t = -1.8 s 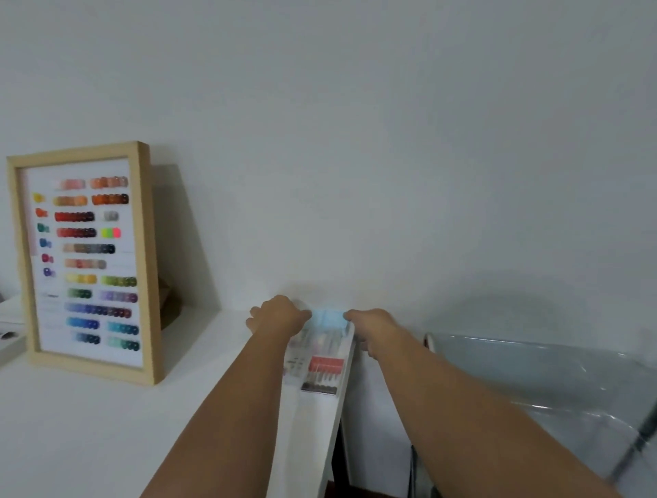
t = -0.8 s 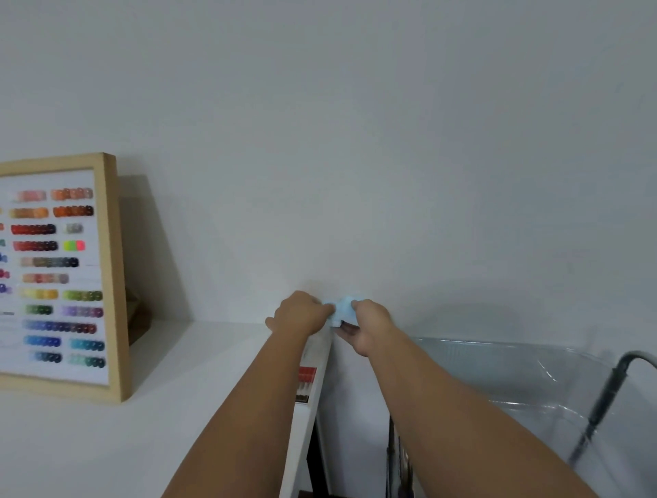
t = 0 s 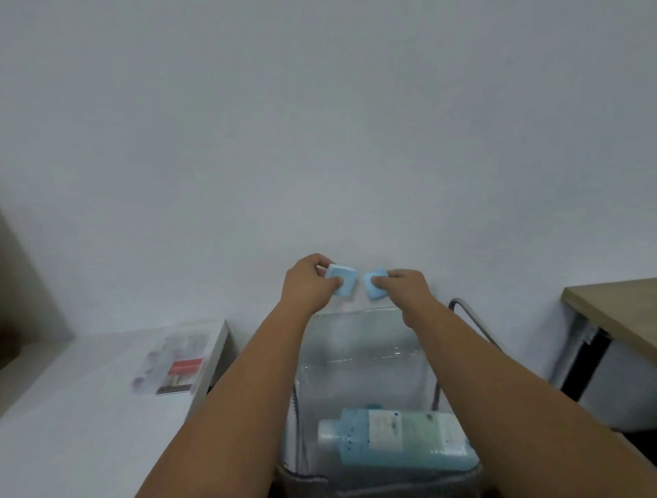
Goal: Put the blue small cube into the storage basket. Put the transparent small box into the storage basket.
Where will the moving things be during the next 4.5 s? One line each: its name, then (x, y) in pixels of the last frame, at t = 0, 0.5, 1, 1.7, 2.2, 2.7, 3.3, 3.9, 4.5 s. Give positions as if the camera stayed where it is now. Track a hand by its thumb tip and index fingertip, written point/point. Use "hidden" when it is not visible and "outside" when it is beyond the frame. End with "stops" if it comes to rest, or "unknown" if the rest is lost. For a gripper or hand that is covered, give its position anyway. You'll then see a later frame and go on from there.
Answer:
small light blue cube: (342, 279) (378, 327) (403, 361) stops
small light blue cube: (375, 284) (414, 354) (420, 363) stops
small transparent box: (179, 344) (179, 344) (179, 344) (179, 344) (179, 344) (179, 344) (179, 344) (182, 349) (224, 278)
small transparent box: (198, 343) (198, 343) (198, 343) (198, 343) (198, 343) (198, 343) (198, 343) (200, 347) (252, 282)
right hand: (373, 280)/(375, 280) (421, 340)/(422, 340) (429, 351)/(430, 344) (421, 369)/(424, 357) (426, 368)/(425, 356) (383, 308)/(373, 305) (230, 328)/(218, 334) (199, 344)/(210, 346) (251, 284)/(260, 264)

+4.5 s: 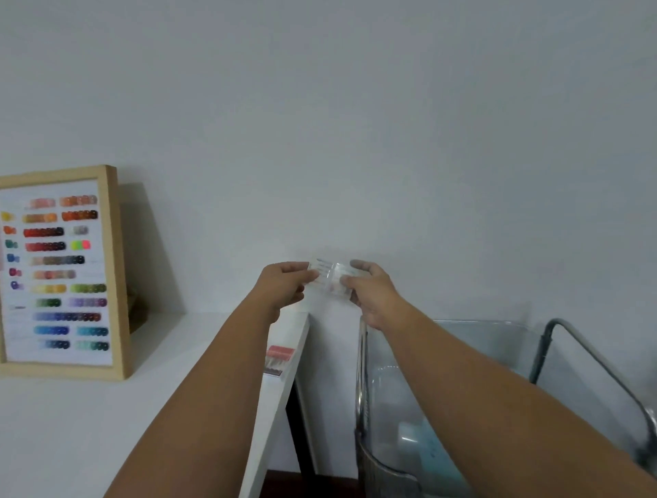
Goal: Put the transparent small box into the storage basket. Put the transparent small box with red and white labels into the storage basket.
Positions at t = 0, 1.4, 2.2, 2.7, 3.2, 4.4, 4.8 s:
small transparent box: (321, 273) (440, 382) (445, 373) (442, 376) stops
small transparent box: (344, 279) (459, 384) (462, 373) (462, 378) stops
transparent box with red and white label: (277, 359) (277, 359) (277, 359) (277, 358) (276, 358) (468, 350) (457, 370)
long transparent box: (252, 351) (252, 351) (252, 351) (252, 353) (252, 354) (427, 353) (421, 373)
left hand: (316, 273)/(311, 268) (439, 392)/(421, 378) (436, 380)/(436, 358) (349, 276)/(358, 263) (258, 381)/(260, 335) (428, 368)/(421, 338) (420, 388)/(417, 360)
right hand: (341, 281)/(350, 263) (466, 402)/(452, 372) (463, 388)/(454, 358) (373, 309)/(362, 306) (269, 377)/(274, 352) (468, 370)/(460, 346) (453, 375)/(460, 366)

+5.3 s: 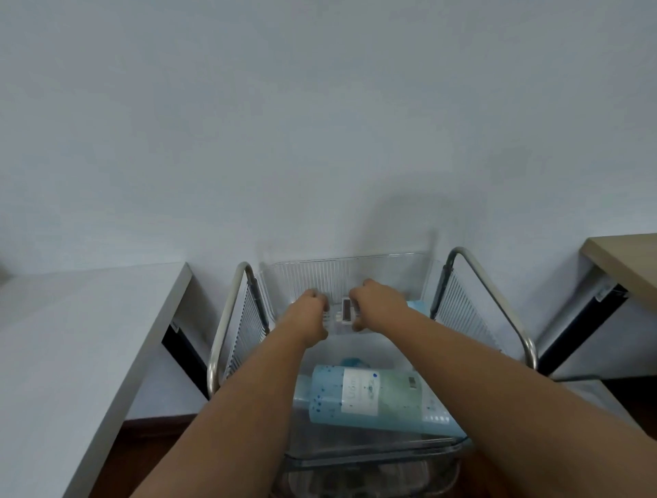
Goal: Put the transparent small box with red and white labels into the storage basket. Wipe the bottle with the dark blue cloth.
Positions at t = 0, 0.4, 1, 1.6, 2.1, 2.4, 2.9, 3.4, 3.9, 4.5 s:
long transparent box: (326, 316) (306, 323) (306, 323) (306, 323) (306, 323) (306, 323) (306, 323) (306, 323) hidden hidden
dark blue cloth: hidden hidden outside outside outside (236, 485) (476, 346) (485, 351) (389, 381) (398, 377)
plastic bottle of blue liquid: (378, 399) (378, 399) (378, 399) (378, 399) (378, 399) (378, 399) (378, 399) (408, 455) outside (424, 480)
left hand: (323, 332)/(328, 309) (308, 295)/(322, 268) outside outside outside (168, 378)/(155, 370) (286, 384)/(298, 349) (306, 369)/(308, 382) (373, 309)/(338, 326) (388, 287)/(365, 284)
right hand: (353, 328)/(357, 306) (355, 300)/(351, 282) (39, 424)/(12, 433) outside outside (244, 417)/(258, 426) (480, 289)/(480, 304) (489, 306)/(482, 322) (414, 321)/(396, 340) (394, 299)/(377, 294)

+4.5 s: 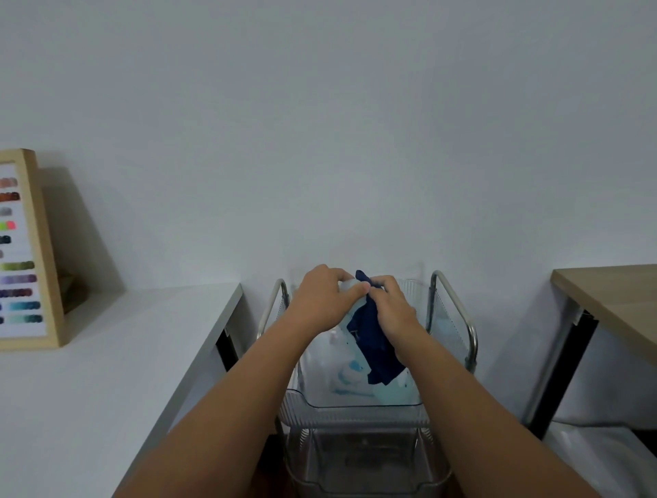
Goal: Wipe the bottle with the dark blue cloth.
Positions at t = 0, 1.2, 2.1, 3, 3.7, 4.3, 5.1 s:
dark blue cloth: (374, 337) (387, 339) (379, 342) (394, 343) (372, 340) (345, 338) (389, 328)
plastic bottle of blue liquid: (356, 329) (369, 342) (362, 355) (360, 353) (338, 348) (327, 343) (336, 386)
left hand: (365, 278)/(355, 281) (355, 287)/(367, 274) (360, 292)/(365, 281) (346, 293)/(360, 279) (331, 288)/(344, 278) (342, 284)/(335, 281) (388, 320)/(366, 309)
right hand: (371, 287)/(360, 284) (392, 299)/(380, 288) (385, 297)/(375, 290) (386, 299)/(369, 293) (367, 300)/(350, 295) (351, 294)/(345, 288) (388, 266)/(383, 258)

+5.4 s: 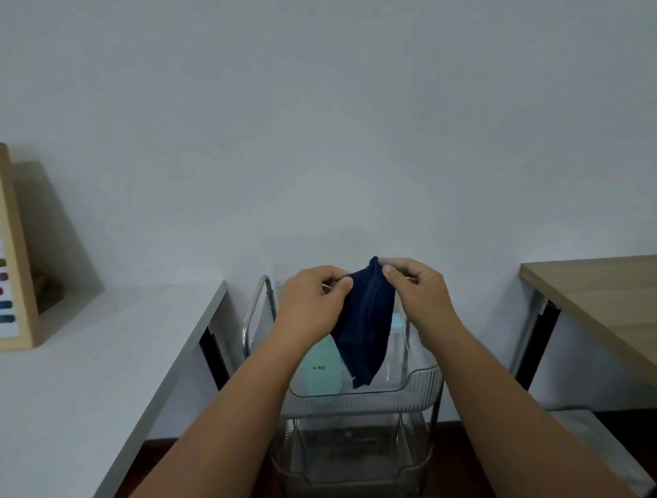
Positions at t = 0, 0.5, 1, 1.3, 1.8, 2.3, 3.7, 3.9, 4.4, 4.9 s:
dark blue cloth: (364, 320) (379, 323) (380, 378) (362, 368) (357, 373) (359, 370) (360, 369) (352, 369) (345, 370) (345, 377)
plastic bottle of blue liquid: (321, 359) (321, 359) (310, 334) (300, 333) (289, 334) (287, 329) (281, 333) (279, 333) (272, 333) (260, 331)
left hand: (346, 278)/(356, 285) (345, 252)/(347, 257) (308, 286)/(323, 267) (315, 286)/(320, 265) (322, 282)/(308, 266) (309, 287)/(318, 268) (313, 295)/(313, 267) (312, 285)/(315, 270) (310, 294)/(301, 278) (307, 293)/(307, 277)
right hand: (384, 264)/(379, 257) (376, 260)/(368, 262) (331, 288)/(332, 305) (333, 300)/(321, 289) (316, 296)/(319, 287) (320, 294)/(322, 292) (325, 304)/(321, 292) (318, 305)/(321, 293) (317, 305)/(318, 307) (313, 309)/(322, 295)

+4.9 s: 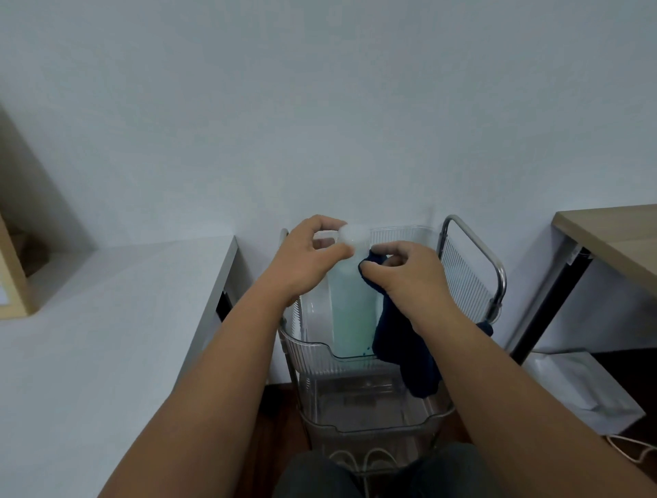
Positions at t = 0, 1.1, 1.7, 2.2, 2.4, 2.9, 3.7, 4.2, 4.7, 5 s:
dark blue cloth: (402, 339) (399, 329) (393, 330) (395, 329) (397, 328) (402, 325) (406, 323) (408, 323) stops
plastic bottle of blue liquid: (354, 298) (349, 293) (343, 298) (340, 304) (341, 301) (349, 299) (350, 297) (349, 300) (355, 300) (355, 296)
left hand: (357, 247)/(351, 229) (335, 267)/(339, 234) (353, 272)/(346, 221) (352, 288)/(347, 224) (346, 287)/(344, 228) (360, 278)/(346, 219) (365, 273)/(354, 217) (350, 280)/(359, 228) (365, 278)/(366, 225) (359, 268)/(355, 214)
right hand: (361, 265)/(368, 249) (347, 261)/(358, 247) (349, 263)/(346, 248) (345, 264)/(346, 248) (354, 262)/(342, 248) (356, 256)/(344, 247) (359, 254)/(343, 248) (360, 253)/(342, 248) (365, 253)/(347, 248) (376, 255)/(354, 241)

